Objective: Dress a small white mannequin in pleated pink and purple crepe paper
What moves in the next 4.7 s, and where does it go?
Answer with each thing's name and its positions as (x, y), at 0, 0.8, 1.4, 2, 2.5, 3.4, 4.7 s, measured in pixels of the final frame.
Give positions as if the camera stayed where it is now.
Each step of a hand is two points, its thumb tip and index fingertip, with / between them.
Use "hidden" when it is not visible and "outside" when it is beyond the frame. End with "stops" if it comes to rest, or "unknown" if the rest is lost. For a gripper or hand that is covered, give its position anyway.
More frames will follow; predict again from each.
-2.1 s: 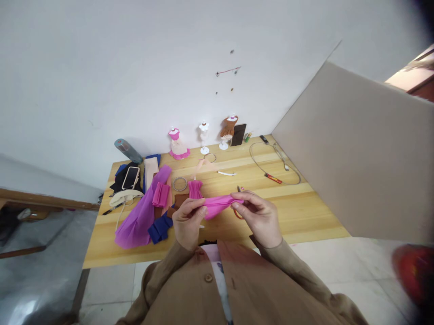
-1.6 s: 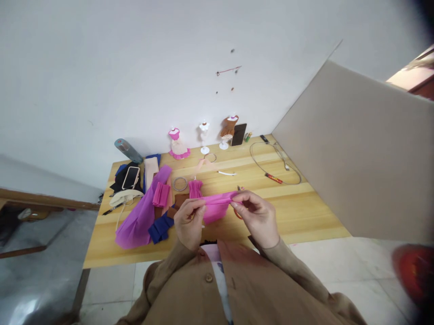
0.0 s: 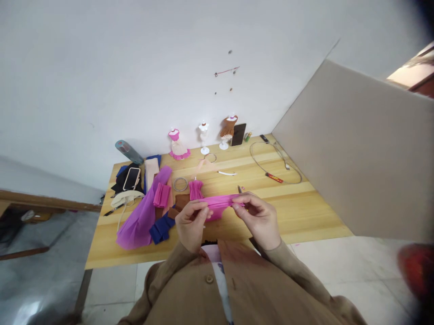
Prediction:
right hand: (234, 203)/(234, 205) (232, 205)/(232, 206) (230, 209)/(230, 207) (231, 213)/(232, 211) (232, 212)/(235, 211) (233, 210)/(240, 213) (228, 208)/(228, 203)

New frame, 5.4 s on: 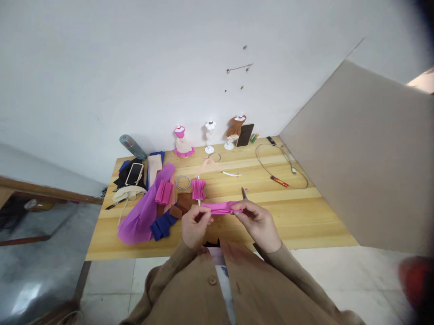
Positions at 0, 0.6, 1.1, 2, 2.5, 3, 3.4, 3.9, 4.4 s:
pink crepe paper strip: (221, 208) (210, 219) (202, 217) (193, 215) (191, 220) stops
purple crepe paper sheet: (143, 212) (143, 212) (143, 212) (146, 212) (146, 202) (133, 208) (154, 193) (167, 191) (167, 193)
left hand: (211, 213)/(210, 213) (202, 226)/(203, 225) unknown
right hand: (234, 210)/(232, 211) (191, 226)/(190, 231) (170, 195)/(165, 193) (171, 170)/(173, 170) (153, 167)/(152, 163) (165, 209)/(162, 200) (157, 188)/(157, 187) (165, 186)/(164, 188) (171, 188)/(172, 188)

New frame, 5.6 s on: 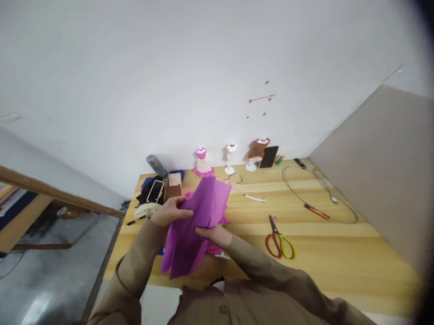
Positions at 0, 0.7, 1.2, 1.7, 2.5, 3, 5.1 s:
purple crepe paper sheet: (195, 223) (202, 206) (181, 214) (173, 206) (188, 199) (189, 195) (202, 205)
red and yellow scissors: (277, 238) (277, 238) (277, 238) (277, 238) (277, 238) (274, 227) (237, 235)
left hand: (194, 213)/(195, 205) (198, 220)/(191, 205) (162, 206)/(161, 202) (151, 206)/(151, 199) (187, 209)/(183, 203) (185, 199)/(184, 192) (200, 207)/(200, 201)

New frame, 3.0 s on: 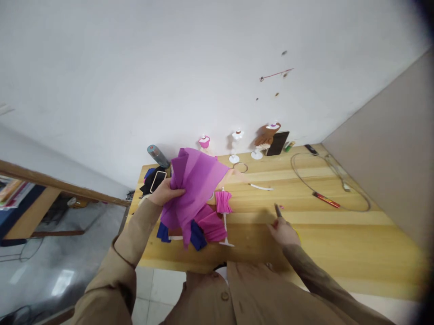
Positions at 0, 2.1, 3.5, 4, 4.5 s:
purple crepe paper sheet: (192, 188) (206, 197) hidden hidden (204, 191)
red and yellow scissors: (279, 215) (244, 230) (244, 230) (250, 234) (255, 238)
left hand: (188, 192)/(186, 185) (203, 199)/(203, 193) unknown
right hand: (266, 222)/(267, 220) (235, 234)/(225, 222) (235, 231)/(228, 223) unknown

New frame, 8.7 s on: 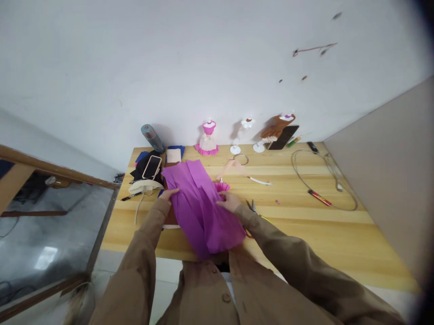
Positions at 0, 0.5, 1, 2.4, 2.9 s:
purple crepe paper sheet: (200, 209) (192, 209) (191, 210) (185, 202) (187, 203)
right hand: (215, 201)/(216, 198) (198, 203)/(193, 191) (195, 197)/(194, 192) (190, 211)/(185, 204) (195, 194)/(197, 186)

